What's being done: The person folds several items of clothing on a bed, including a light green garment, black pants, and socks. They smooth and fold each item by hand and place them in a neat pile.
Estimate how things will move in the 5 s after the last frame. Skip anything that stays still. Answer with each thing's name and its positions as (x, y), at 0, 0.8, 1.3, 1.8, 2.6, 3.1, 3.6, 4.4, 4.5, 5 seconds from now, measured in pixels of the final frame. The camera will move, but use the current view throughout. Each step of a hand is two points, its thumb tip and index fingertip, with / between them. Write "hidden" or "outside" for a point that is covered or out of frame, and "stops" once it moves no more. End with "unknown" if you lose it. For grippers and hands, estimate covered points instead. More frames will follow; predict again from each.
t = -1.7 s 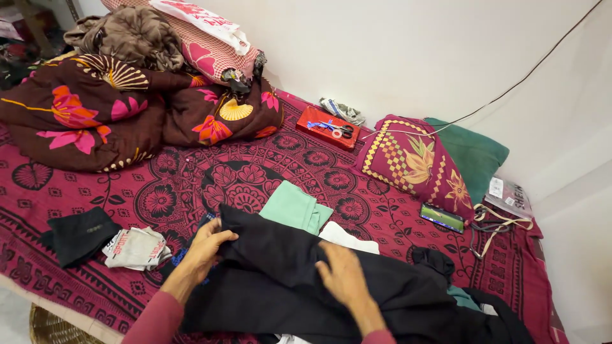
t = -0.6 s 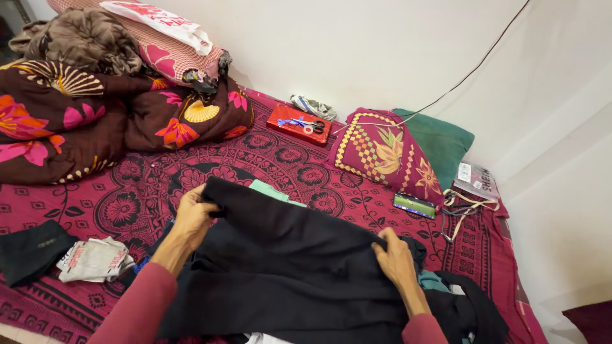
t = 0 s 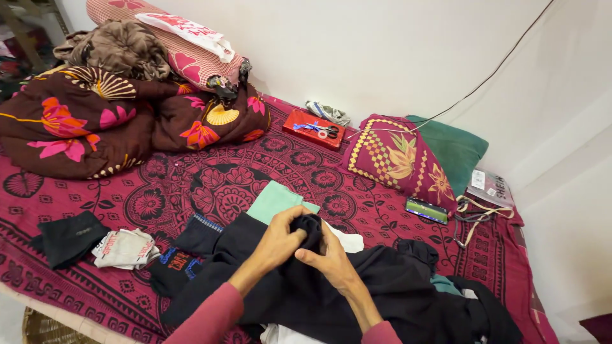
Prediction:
black pants: (320, 296) (349, 292) (341, 288) (337, 282) (321, 276) (331, 278) (357, 280) (374, 302) (377, 303) (344, 290)
left hand: (303, 233)/(314, 221) (273, 224)/(277, 212) (241, 210)/(244, 207) (240, 243)/(252, 225) (216, 197)/(219, 189) (233, 227)/(215, 204) (360, 307)/(360, 283) (398, 282)/(391, 274) (389, 275)/(385, 278) (308, 265)/(315, 293)
right hand: (292, 258)/(305, 214) (431, 241)/(423, 234) (433, 229)/(427, 224) (394, 215)/(389, 213) (387, 216)/(380, 213) (409, 196)/(404, 192) (429, 205)/(431, 201) (512, 288)/(520, 282) (484, 307)/(499, 298) (319, 326)/(324, 310)

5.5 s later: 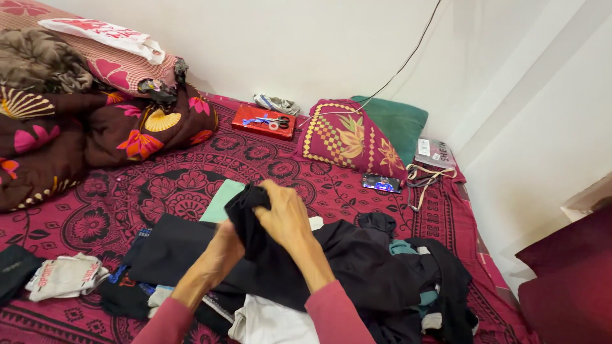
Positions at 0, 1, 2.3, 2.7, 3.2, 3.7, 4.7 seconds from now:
black pants: (282, 268) (276, 236) (277, 256) (280, 258) (278, 253) (286, 251) (287, 259)
left hand: (249, 223)/(261, 210) (169, 178)/(182, 172) (158, 241)/(129, 229) (166, 239)/(147, 227) (176, 219)/(152, 193) (201, 233)/(189, 209) (195, 231)/(190, 215)
right hand: (256, 206)/(260, 188) (332, 241)/(340, 230) (213, 272)/(220, 265) (226, 241)/(230, 237) (197, 277)/(199, 246) (199, 280)/(200, 249) (181, 266)/(204, 234)

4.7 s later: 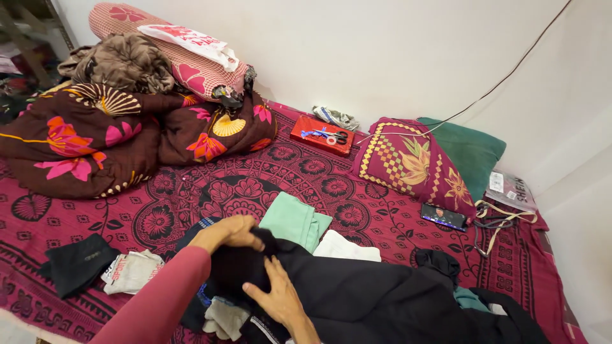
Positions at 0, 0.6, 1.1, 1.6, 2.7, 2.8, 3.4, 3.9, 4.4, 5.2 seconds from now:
black pants: (349, 298) (393, 294) (417, 326) (428, 323) (366, 288) (367, 287) (366, 286) (367, 287) (366, 285) (369, 294)
left hand: (258, 249)/(252, 230) (347, 225)/(345, 229) (389, 309)/(372, 282) (399, 314)/(384, 295) (347, 298)/(335, 292) (341, 293)/(333, 293) (350, 303)/(329, 288) (343, 294)/(329, 287) (341, 285)/(323, 277) (349, 270)/(342, 286)
right hand: (244, 287)/(266, 254) (378, 282)/(381, 268) (450, 329)/(438, 328) (431, 338)/outside (367, 312)/(395, 303) (371, 313)/(402, 304) (361, 319)/(387, 305) (353, 310)/(387, 300) (364, 311)/(381, 309) (379, 279)/(384, 268)

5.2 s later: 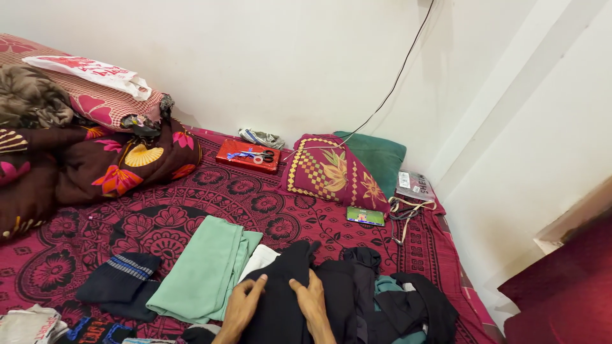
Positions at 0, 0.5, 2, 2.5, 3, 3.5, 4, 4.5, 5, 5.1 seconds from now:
black pants: (285, 296) (313, 298) (296, 294) (284, 236) (261, 315) (259, 306) (263, 324) (260, 316) (185, 276) (175, 258)
left hand: (263, 277)/(260, 296) (293, 289)/(277, 262) (294, 287)/(291, 255) (270, 241)/(253, 201) (238, 321)/(231, 305) (233, 294)/(236, 290) (250, 308)/(229, 299) (248, 303)/(240, 288) (176, 246)/(178, 227) (161, 230)/(162, 207)
right hand: (291, 279)/(298, 269) (321, 303)/(350, 300) (327, 304)/(318, 297) (306, 242)/(329, 213) (290, 317)/(311, 313) (287, 303)/(290, 290) (283, 327)/(308, 314) (282, 310)/(307, 294) (213, 264)/(224, 254) (208, 245)/(215, 235)

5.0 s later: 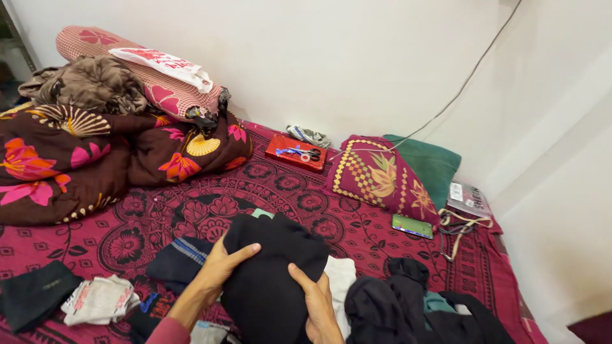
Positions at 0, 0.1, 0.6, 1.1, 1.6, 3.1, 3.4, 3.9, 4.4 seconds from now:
black pants: (273, 275) (264, 257) (263, 250) (264, 252) (258, 260) stops
heap of dark and teal clothes: (421, 308) (421, 308) (421, 308) (421, 308) (421, 308) (421, 308) outside outside (439, 337)
left hand: (260, 245)/(258, 225) (248, 228)/(245, 204) (244, 254)/(220, 243) (231, 243)/(227, 246) (239, 272)/(237, 254) outside/(340, 335) outside/(364, 304) outside/(381, 321) outside/(397, 336)
right hand: (291, 265)/(296, 256) (287, 246)/(289, 236) (270, 274)/(298, 269) (267, 287)/(283, 274) (263, 301)/(275, 281) outside outside outside outside

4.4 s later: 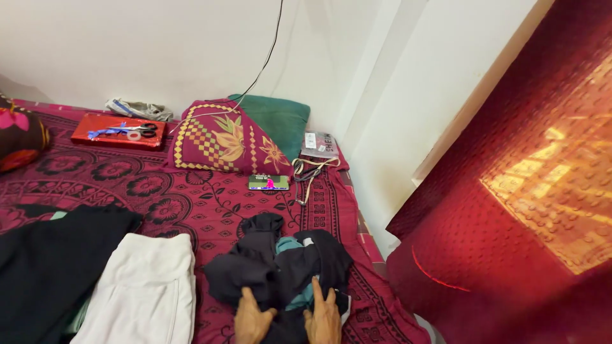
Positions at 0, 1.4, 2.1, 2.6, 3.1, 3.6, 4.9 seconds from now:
heap of dark and teal clothes: (279, 272) (247, 286) stops
black socks with striped white trim: hidden (148, 296) (81, 301) (111, 294) (134, 301) (141, 318) (114, 278)
left hand: (274, 310)/(247, 287) (133, 286)/(126, 270) (50, 312)/(63, 276) (87, 293)/(101, 284) (110, 300)/(118, 304) (120, 310)/(131, 317) (59, 275)/(92, 267)
right hand: (308, 311)/(319, 275) (167, 275)/(184, 262) (99, 300)/(111, 265) (142, 261)/(137, 259) (163, 278)/(154, 284) (164, 292)/(160, 299) (139, 269)/(127, 263)

